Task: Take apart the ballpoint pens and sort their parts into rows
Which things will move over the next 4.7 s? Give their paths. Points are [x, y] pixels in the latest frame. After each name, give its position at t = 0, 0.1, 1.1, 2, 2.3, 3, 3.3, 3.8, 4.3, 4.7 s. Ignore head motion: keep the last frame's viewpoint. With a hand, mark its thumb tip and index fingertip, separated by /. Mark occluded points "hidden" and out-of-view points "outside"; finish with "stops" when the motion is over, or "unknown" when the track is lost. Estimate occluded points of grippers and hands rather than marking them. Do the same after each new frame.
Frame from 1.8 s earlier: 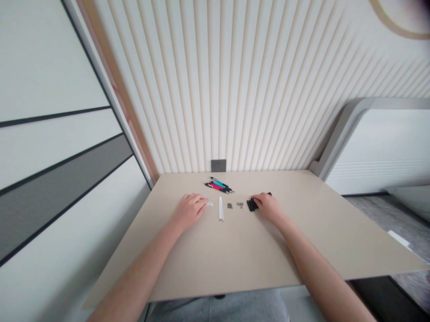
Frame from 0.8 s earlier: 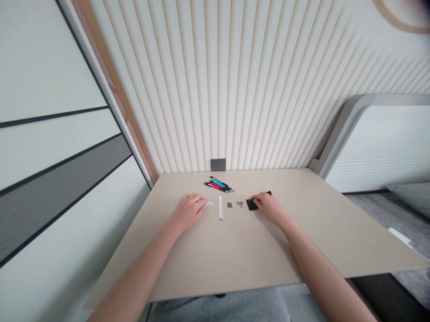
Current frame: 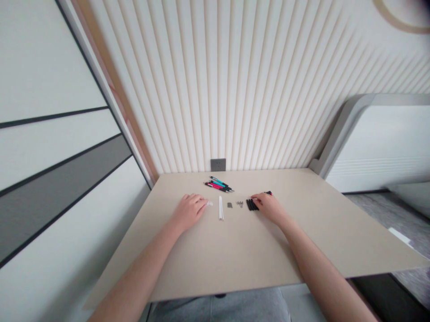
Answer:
pink pen barrel: [215, 186] [215, 186] [215, 186] [213, 186] [213, 185] [217, 201] [217, 201] [217, 200] [218, 201] [215, 198]
right hand: [255, 201]/[251, 200] [255, 200]/[251, 200] [250, 192]/[247, 192] [227, 193]/[230, 191] [227, 189]/[230, 190] [239, 199]/[238, 204] [240, 199]/[241, 208] [240, 198]/[241, 208] [242, 197]/[241, 203] [241, 198]/[238, 197]

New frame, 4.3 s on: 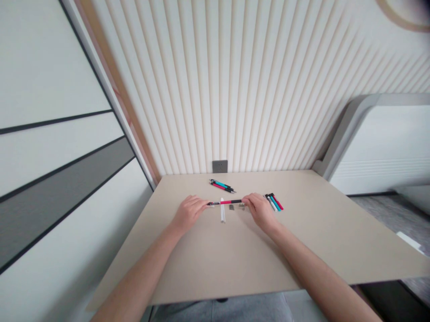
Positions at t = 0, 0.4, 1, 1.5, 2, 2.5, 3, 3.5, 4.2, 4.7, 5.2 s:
pink pen barrel: [220, 203] [217, 200] [218, 200] [217, 200] [213, 194] [213, 196] [213, 196] [213, 197] [217, 202] [219, 206] [219, 205]
black pen grip: [236, 201] [233, 199] [234, 200] [233, 199] [228, 192] [228, 193] [228, 193] [228, 195] [233, 202] [235, 207] [234, 206]
left hand: [208, 207]/[211, 204] [205, 205]/[209, 200] [205, 204]/[209, 200] [204, 204]/[208, 199] [201, 200]/[204, 196] [201, 200]/[205, 196] [202, 201]/[205, 196] [202, 201]/[205, 197] [204, 205]/[209, 200] [210, 209]/[212, 206] [208, 207]/[212, 204]
right hand: [244, 200]/[243, 205] [243, 200]/[240, 200] [243, 200]/[240, 202] [244, 199]/[240, 199] [246, 202]/[241, 202] [242, 207]/[240, 208] [243, 208]/[240, 210] [243, 208]/[240, 210] [245, 200]/[239, 198] [239, 205]/[240, 215] [239, 205]/[240, 214]

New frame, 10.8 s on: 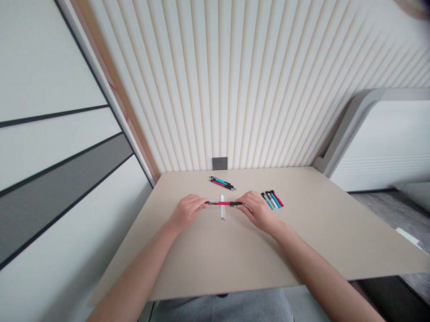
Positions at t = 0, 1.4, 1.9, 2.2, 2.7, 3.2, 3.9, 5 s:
left hand: [207, 206]/[209, 204] [210, 208]/[211, 206] [208, 207]/[210, 205] [210, 206]/[210, 208] [206, 206]/[208, 203] [208, 208]/[209, 205] [212, 208]/[214, 200] [216, 211]/[215, 209]
right hand: [240, 207]/[235, 204] [238, 206]/[234, 207] [237, 204]/[236, 214] [238, 205]/[235, 208] [239, 199]/[238, 215] [240, 203]/[241, 214] [240, 204]/[241, 214] [232, 210]/[228, 203]

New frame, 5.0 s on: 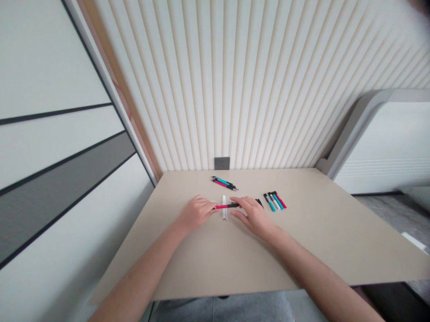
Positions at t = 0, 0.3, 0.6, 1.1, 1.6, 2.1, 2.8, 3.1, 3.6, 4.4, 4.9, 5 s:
pink pen barrel: [219, 207] [219, 208] [220, 205] [218, 205] [218, 205] [218, 205] [208, 196] [211, 194] [215, 198] [206, 191] [213, 195] [214, 195]
black pen grip: [234, 205] [234, 207] [237, 205] [234, 204] [236, 205] [234, 204] [241, 198] [235, 205] [234, 204] [232, 227] stops
white ink refill: hidden hidden hidden hidden hidden hidden [227, 196] [220, 204] [220, 204] [213, 201] [218, 205] [219, 206]
left hand: [218, 212]/[217, 209] [217, 213]/[218, 206] [213, 210]/[215, 206] [211, 209]/[214, 205] [211, 209]/[213, 205] [210, 209]/[213, 205] [201, 200]/[204, 197] [206, 199]/[209, 199] [208, 203]/[212, 199] [200, 197]/[204, 193] [206, 200]/[210, 196] [206, 200]/[211, 196]
right hand: [234, 211]/[230, 204] [239, 205]/[238, 215] [239, 207]/[237, 201] [239, 206]/[237, 210] [238, 207]/[236, 205] [237, 207]/[234, 203] [245, 199]/[241, 198] [239, 204]/[235, 205] [239, 205]/[235, 205] [236, 231]/[232, 231] [234, 210]/[231, 210] [234, 212]/[231, 213]

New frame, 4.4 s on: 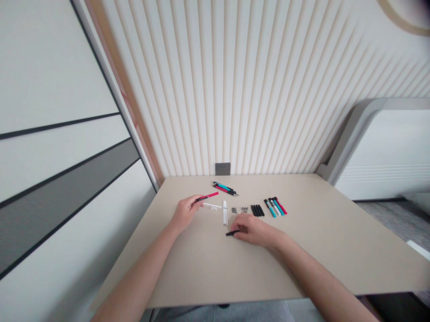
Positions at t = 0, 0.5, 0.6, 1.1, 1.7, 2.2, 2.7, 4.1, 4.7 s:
pink pen barrel: [208, 196] [214, 200] [215, 200] [204, 190] [209, 193] [214, 197] [212, 196] [212, 203] [215, 208]
white ink refill: [214, 206] [219, 210] [220, 211] [211, 199] [215, 202] [220, 210] [231, 204] [231, 211] [227, 216]
left hand: [201, 202]/[205, 197] [207, 204]/[211, 201] [207, 205]/[212, 201] [199, 197]/[201, 194] [202, 200]/[205, 195] [208, 203]/[210, 199] [206, 203]/[208, 202] [209, 208]/[212, 206] [212, 213]/[214, 212]
right hand: [237, 236]/[233, 236] [235, 215]/[232, 215] [234, 217]/[232, 218] [240, 211]/[242, 215] [238, 210]/[242, 213] [230, 216]/[229, 214] [236, 213]/[242, 220] [232, 222]/[230, 225] [231, 220]/[227, 217]

